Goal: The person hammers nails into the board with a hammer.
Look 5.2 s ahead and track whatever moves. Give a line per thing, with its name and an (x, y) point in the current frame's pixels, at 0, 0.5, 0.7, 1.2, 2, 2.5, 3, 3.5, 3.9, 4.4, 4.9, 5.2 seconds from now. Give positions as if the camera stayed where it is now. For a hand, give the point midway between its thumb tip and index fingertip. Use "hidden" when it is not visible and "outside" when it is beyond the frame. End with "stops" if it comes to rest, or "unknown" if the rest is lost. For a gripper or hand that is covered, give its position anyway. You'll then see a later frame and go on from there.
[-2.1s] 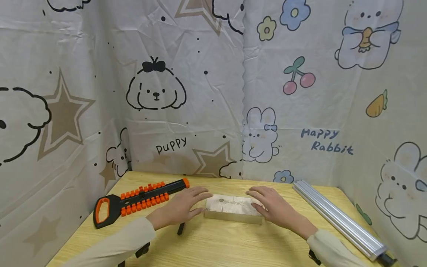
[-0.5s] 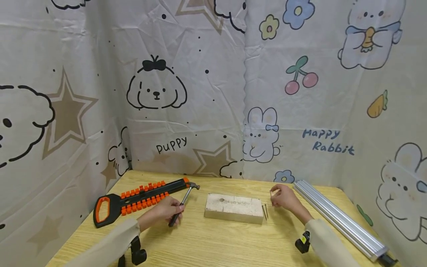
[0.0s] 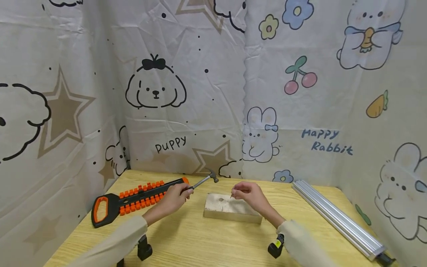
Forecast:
small claw hammer with black grip: (197, 185) (200, 187) (201, 185) (203, 182) (210, 189) (208, 179) (209, 181) (210, 182) (209, 184) (211, 191) (209, 188) (202, 191)
left hand: (193, 192) (196, 193) (197, 190) (200, 186) (206, 188) (206, 190) unknown

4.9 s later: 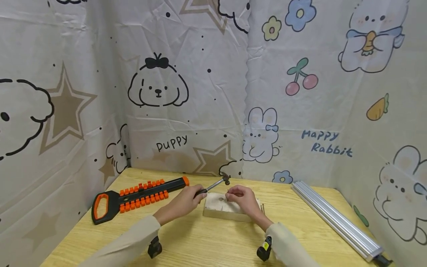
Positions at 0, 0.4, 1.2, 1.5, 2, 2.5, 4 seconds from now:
small claw hammer with black grip: (210, 188) (203, 191) (207, 195) (206, 194) (205, 197) (207, 197) (210, 187)
steel nail: (264, 208) (264, 208) (264, 208) (265, 207) (262, 191) (239, 197) (234, 197)
right hand: (226, 193) (233, 189) (264, 206) (266, 208) (260, 194) (241, 187) (232, 191)

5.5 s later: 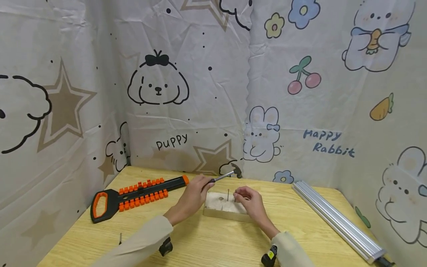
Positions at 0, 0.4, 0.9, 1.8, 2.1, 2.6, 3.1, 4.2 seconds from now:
small claw hammer with black grip: (218, 179) (217, 182) (219, 185) (216, 189) (218, 186) (217, 183) (218, 181) (206, 188)
left hand: (214, 186) (213, 187) (214, 186) (212, 190) (214, 190) (212, 187) (213, 189) (207, 192)
right hand: (233, 191) (233, 192) (233, 192) (233, 193) (233, 192) (233, 192) (233, 192) (262, 202)

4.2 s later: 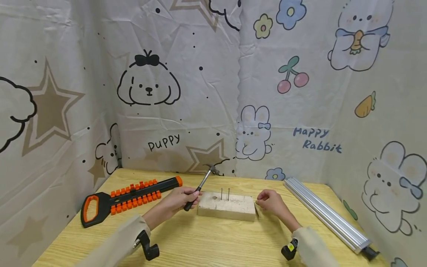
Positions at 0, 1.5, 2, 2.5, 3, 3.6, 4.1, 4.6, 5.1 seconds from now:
small claw hammer with black grip: (199, 188) (201, 186) (201, 188) (201, 189) (204, 189) (205, 186) (212, 182) (219, 181) (221, 190)
steel nail: (256, 210) (262, 200) (251, 190) (236, 194) stops
left hand: (200, 191) (198, 196) (198, 197) (197, 198) (200, 198) (202, 193) (207, 188) (215, 188) (214, 192)
right hand: (255, 200) (260, 196) (251, 181) (236, 187) (234, 189) (235, 190) stops

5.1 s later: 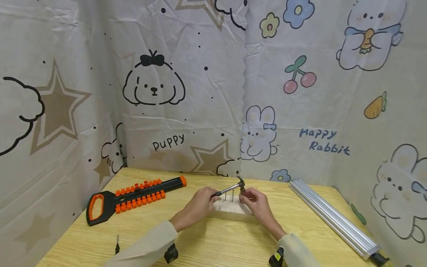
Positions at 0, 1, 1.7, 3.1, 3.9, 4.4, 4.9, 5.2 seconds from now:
small claw hammer with black grip: (225, 191) (223, 191) (225, 191) (223, 184) (215, 188) (206, 191) (210, 192) (211, 193)
left hand: (218, 193) (217, 194) (218, 193) (218, 195) (212, 197) (207, 195) (211, 199) (212, 200)
right hand: (238, 194) (237, 194) (238, 193) (239, 194) (239, 194) (252, 188) (264, 205) (265, 208)

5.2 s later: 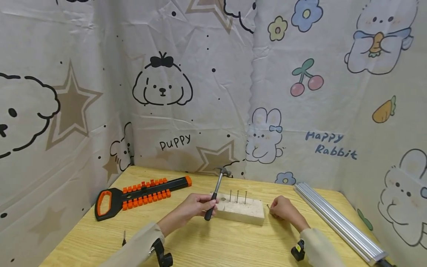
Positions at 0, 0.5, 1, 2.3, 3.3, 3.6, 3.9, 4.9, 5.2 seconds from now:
small claw hammer with black grip: (216, 193) (216, 194) (217, 196) (216, 196) (217, 188) (224, 186) (228, 181) (237, 188) (236, 189)
steel nail: (269, 208) (269, 206) (262, 195) (252, 198) stops
left hand: (217, 200) (216, 202) (217, 203) (216, 201) (214, 193) (219, 192) (223, 189) (230, 196) (229, 196)
right hand: (270, 210) (270, 209) (260, 192) (250, 192) stops

